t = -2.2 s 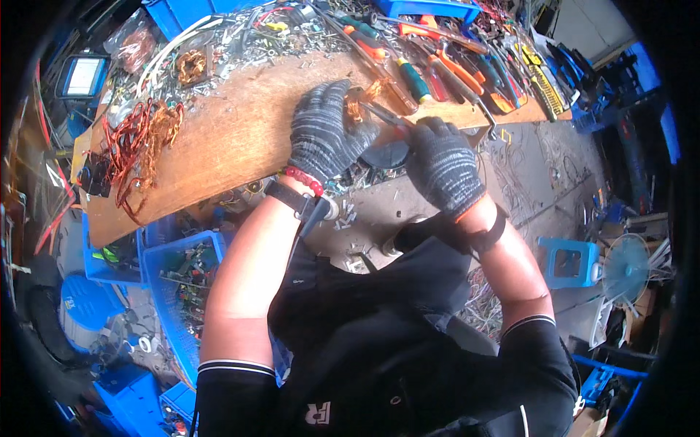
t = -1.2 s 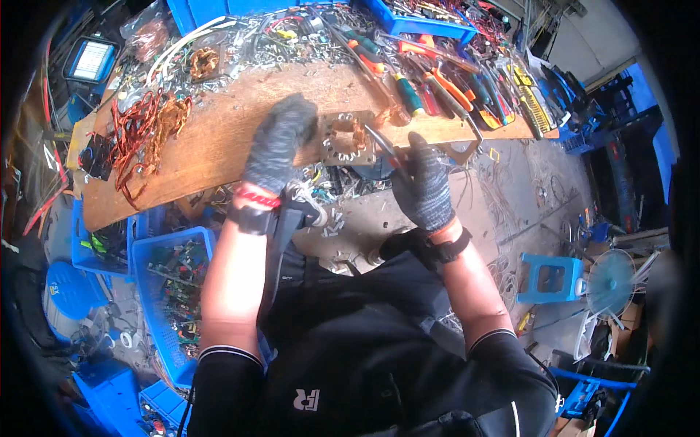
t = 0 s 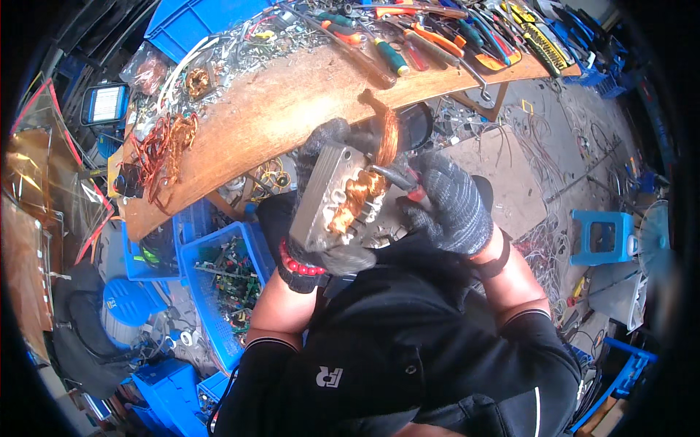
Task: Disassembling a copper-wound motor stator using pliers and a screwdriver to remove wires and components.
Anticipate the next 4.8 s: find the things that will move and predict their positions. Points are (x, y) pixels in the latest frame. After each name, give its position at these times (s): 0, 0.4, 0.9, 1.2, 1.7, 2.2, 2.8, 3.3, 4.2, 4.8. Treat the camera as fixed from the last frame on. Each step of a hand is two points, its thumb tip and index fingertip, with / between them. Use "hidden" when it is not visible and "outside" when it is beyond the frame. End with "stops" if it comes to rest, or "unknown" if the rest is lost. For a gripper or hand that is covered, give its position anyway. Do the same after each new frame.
copper-wound motor stator: (339, 199) (336, 215) (347, 193) (345, 201) (353, 208) (337, 196) (352, 200) (365, 206) (354, 201) (361, 244)
red and black needle-nose pliers: (413, 189) (426, 196) (420, 202) (422, 204) (427, 197) (413, 185) (413, 191) (421, 205) (445, 197) (423, 226)
left hand: (324, 160)/(364, 136) (309, 166)/(326, 130) (374, 238)/(376, 187) (374, 243)/(375, 184) (356, 241)/(358, 163) (364, 196)/(349, 168) (393, 215)/(388, 181) (392, 237)/(388, 190) (377, 243)/(383, 185) (326, 215)/(377, 200)
right hand: (405, 206)/(407, 181) (422, 207)/(424, 173) (421, 228)/(415, 190) (429, 229)/(429, 199) (443, 201)/(446, 188) (425, 203)/(423, 181) (429, 214)/(428, 185) (419, 226)/(423, 198) (463, 216)/(444, 181) (419, 244)/(401, 210)

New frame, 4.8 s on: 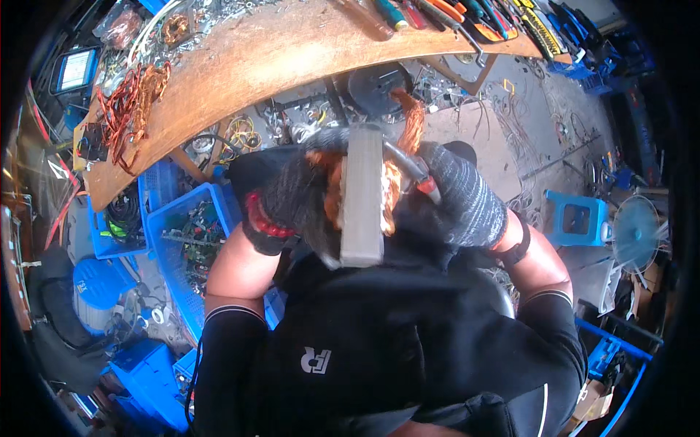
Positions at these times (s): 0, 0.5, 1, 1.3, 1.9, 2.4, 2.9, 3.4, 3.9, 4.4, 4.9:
copper-wound motor stator: (362, 194) (365, 219) (383, 241) (391, 244) (395, 258) (393, 261) (295, 181) (282, 159) (273, 87) (295, 35) (298, 20)
red and black needle-nose pliers: (423, 180) (412, 210) (430, 228) (444, 234) (457, 245) (459, 233) (438, 177) (376, 125) (307, 12) (310, 11) hidden
left hand: (327, 156)/(389, 140) (339, 199)/(383, 182) (364, 229)/(400, 198) (376, 231)/(409, 199) (379, 303)/(415, 223) (387, 285)/(408, 218) (317, 137)/(352, 135) (261, 121)/(296, 107) (218, 79)/(248, 71) (262, 19)/(267, 15) (280, 29)/(278, 20)
right hand: (417, 200)/(401, 161) (410, 228)/(403, 195) (423, 237)/(409, 211) (429, 236)/(412, 205) (455, 253)/(441, 222) (467, 231)/(461, 202) (441, 207)/(421, 172) (372, 154)/(371, 126) (285, 45)/(291, 33) (289, 44)/(305, 16) (302, 32)/(313, 18)

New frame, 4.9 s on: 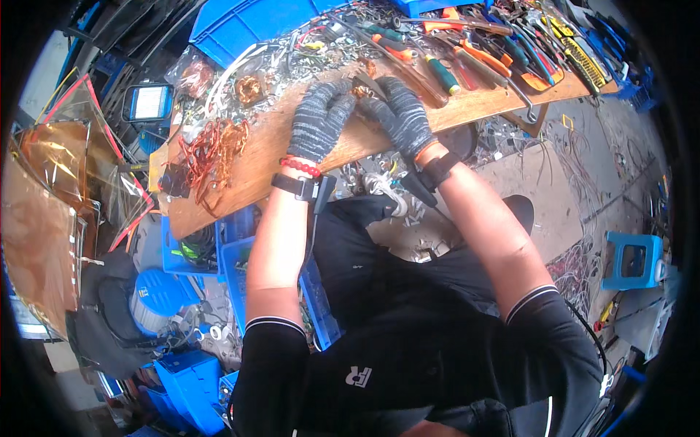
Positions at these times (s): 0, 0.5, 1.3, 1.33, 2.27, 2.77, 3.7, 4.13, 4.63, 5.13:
copper-wound motor stator: (361, 90) (366, 94) (368, 98) (368, 98) (368, 108) (360, 129) (353, 137) (352, 128) stops
left hand: (346, 99)/(344, 89) (340, 110)/(346, 88) (345, 104)/(344, 85) (346, 104)/(344, 85) (361, 122)/(341, 91) (358, 138)/(342, 111) (353, 147)/(347, 122) (349, 126)/(343, 105) (355, 122)/(349, 101) (355, 126)/(359, 108)
right hand: (366, 103)/(375, 87) (369, 107)/(373, 88) (383, 106)/(374, 91) (383, 107)/(373, 92) (380, 126)/(374, 94) (376, 139)/(371, 108) (371, 150)/(357, 118) (364, 140)/(362, 109) (370, 137)/(365, 118) (365, 137)/(370, 111)

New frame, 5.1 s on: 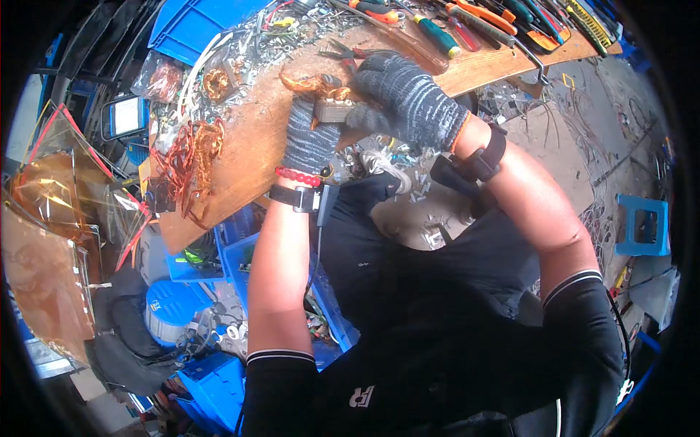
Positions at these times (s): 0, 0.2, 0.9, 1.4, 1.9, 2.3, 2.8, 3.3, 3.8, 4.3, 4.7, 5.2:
copper-wound motor stator: (336, 107) (340, 104) (338, 114) (335, 107) (332, 116) (341, 117) (347, 114) (341, 116) (340, 117) (343, 117) (343, 113) (345, 119)
green and yellow screwdriver: (419, 20) (419, 20) (419, 20) (419, 20) (419, 20) (426, 15) (435, 10) (419, 141) (408, 133) (384, 157) (384, 163) (385, 165)
left hand: (342, 106)/(343, 85) (323, 93)/(333, 80) (348, 119)/(333, 84) (341, 107)/(323, 77) (324, 138)/(303, 89) (342, 143)/(321, 95) (341, 134)/(319, 91) (352, 131)/(332, 93) (358, 129)/(338, 106) (353, 144)/(336, 97) (352, 136)/(338, 97) (334, 125)/(329, 93)
right hand: (353, 120)/(355, 87) (355, 117)/(348, 85) (358, 125)/(350, 91) (355, 126)/(362, 93) (354, 131)/(341, 112) (409, 43)/(417, 26) (444, 29)/(448, 19) (444, 160)/(429, 128) (433, 145)/(433, 130) (399, 193)/(401, 164) (389, 192)/(389, 164) (386, 189)/(386, 161)

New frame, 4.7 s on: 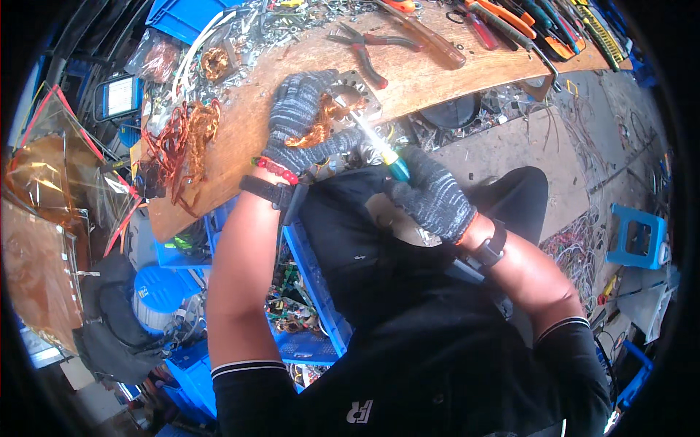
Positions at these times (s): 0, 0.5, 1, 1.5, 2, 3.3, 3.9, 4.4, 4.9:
copper-wound motor stator: (348, 102) (350, 110) (334, 112) (324, 97) (326, 83) (332, 75) (334, 71) (348, 54) (327, 59)
green and yellow screwdriver: (389, 157) (391, 161) (376, 155) (391, 165) (474, 36) (455, 31) stops
large orange-handled pincers: (499, 19) (499, 19) (499, 19) (499, 19) (499, 19) (499, 19) (499, 19) outside (586, 2)
left hand: (356, 126)/(343, 84) (336, 113)/(333, 79) (335, 123)/(323, 91) (344, 109)/(341, 81) (309, 89)/(314, 73) (298, 64)/(311, 52) (295, 65)/(296, 50) (286, 38)/(306, 46) (286, 49)/(269, 58)
right hand: (392, 188)/(394, 159) (389, 184)/(390, 155) (370, 172)/(375, 154) (392, 193)/(399, 170) (485, 56)/(482, 30) (377, 71)/(382, 40) (478, 17)/outside (507, 16)/(513, 2) outside

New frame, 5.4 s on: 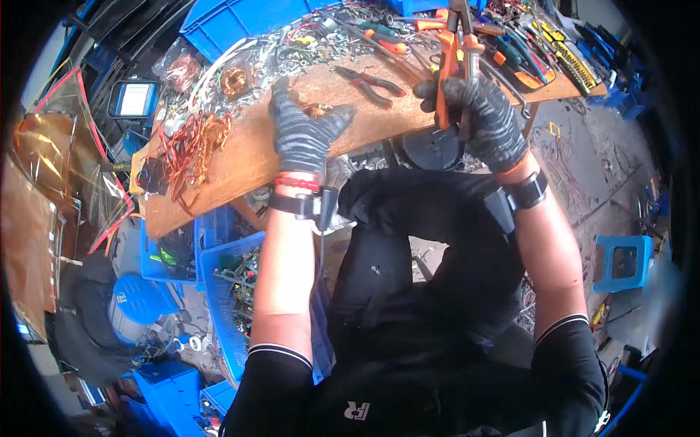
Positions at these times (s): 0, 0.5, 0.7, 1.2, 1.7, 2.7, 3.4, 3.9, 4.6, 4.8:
copper-wound motor stator: (315, 109) (313, 120) (313, 120) (313, 120) (313, 120) (314, 118) (327, 114) (325, 123) (331, 120) (333, 119)
large orange-handled pincers: (457, 57) (443, 112) (456, 126) (403, 200) (388, 185) (362, 145) (360, 138) (370, 134) (387, 132) (392, 135)
left hand: (349, 104)/(288, 78) (272, 96)/(275, 80) (244, 142)/(226, 121) (416, 244)/(412, 206) (374, 220)/(374, 190) (334, 135)/(298, 100) (349, 134)/(310, 96) (341, 145)/(319, 101) (356, 136)/(329, 95) (356, 133)/(328, 96)
right hand: (444, 103)/(431, 88) (422, 163)/(426, 142) (421, 172)/(419, 142) (389, 240)/(377, 214) (408, 250)/(380, 212) (382, 180)/(362, 152) (365, 163)/(364, 150) (379, 162)/(386, 153) (409, 161)/(401, 134) (417, 167)/(407, 142)

